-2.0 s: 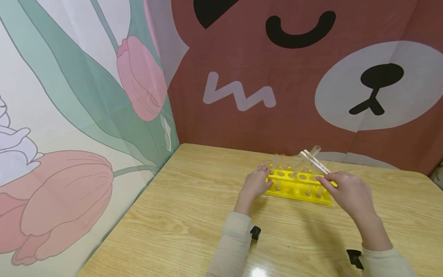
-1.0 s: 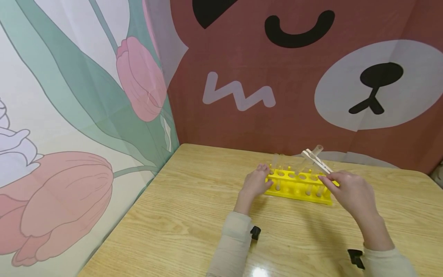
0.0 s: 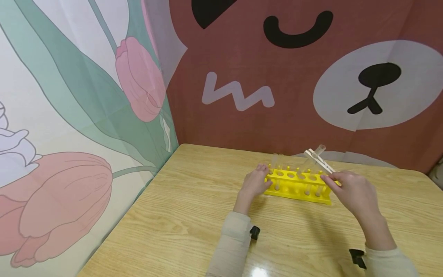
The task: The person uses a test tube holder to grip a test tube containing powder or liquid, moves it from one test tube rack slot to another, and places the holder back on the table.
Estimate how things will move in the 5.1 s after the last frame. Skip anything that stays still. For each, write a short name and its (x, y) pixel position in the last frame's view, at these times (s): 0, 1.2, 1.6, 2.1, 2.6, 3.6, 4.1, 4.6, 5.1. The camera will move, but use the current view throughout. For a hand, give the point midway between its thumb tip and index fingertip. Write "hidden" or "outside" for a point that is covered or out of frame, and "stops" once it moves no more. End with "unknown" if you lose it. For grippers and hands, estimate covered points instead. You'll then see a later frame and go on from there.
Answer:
wooden test tube holder: (321, 162) (323, 164) (323, 165) (321, 166) (320, 167) (319, 168) stops
clear test tube: (311, 160) (313, 162) (313, 163) (312, 164) (310, 165) (308, 168) stops
right hand: (328, 181) (329, 183) (329, 184) (326, 185) (326, 186) (324, 188) stops

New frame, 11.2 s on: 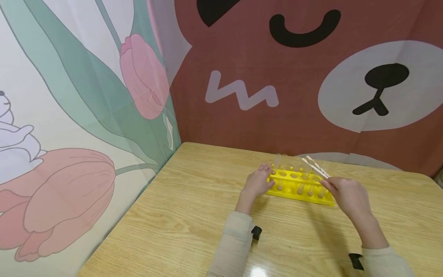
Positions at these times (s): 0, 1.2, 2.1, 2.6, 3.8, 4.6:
wooden test tube holder: (318, 168) (320, 166) (319, 165) (320, 164) (313, 168) (306, 171)
right hand: (327, 187) (326, 184) (326, 183) (325, 183) (315, 185) (311, 188)

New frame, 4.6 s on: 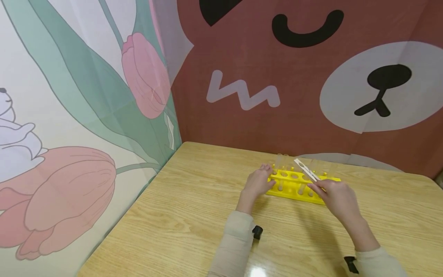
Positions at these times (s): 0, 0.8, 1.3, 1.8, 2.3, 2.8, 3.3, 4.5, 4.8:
wooden test tube holder: (308, 172) (305, 175) (304, 175) (304, 175) (303, 176) (301, 176) (299, 177) (294, 174) (294, 175)
right hand: (312, 189) (312, 195) (311, 195) (310, 195) (310, 195) (310, 196) (309, 195) (304, 191) (303, 191)

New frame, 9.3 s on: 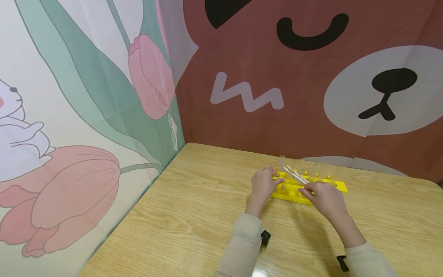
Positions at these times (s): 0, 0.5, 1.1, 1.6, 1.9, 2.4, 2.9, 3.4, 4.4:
wooden test tube holder: (297, 175) (298, 175) (299, 173) (301, 172) (303, 172) (305, 171) (307, 169) (310, 168) (316, 167)
clear test tube: (289, 175) (290, 173) (291, 172) (293, 170) (294, 169) (296, 168) (299, 166) (301, 166) (307, 163)
right hand: (304, 195) (305, 195) (305, 193) (307, 192) (309, 191) (311, 190) (313, 189) (315, 188) (321, 186)

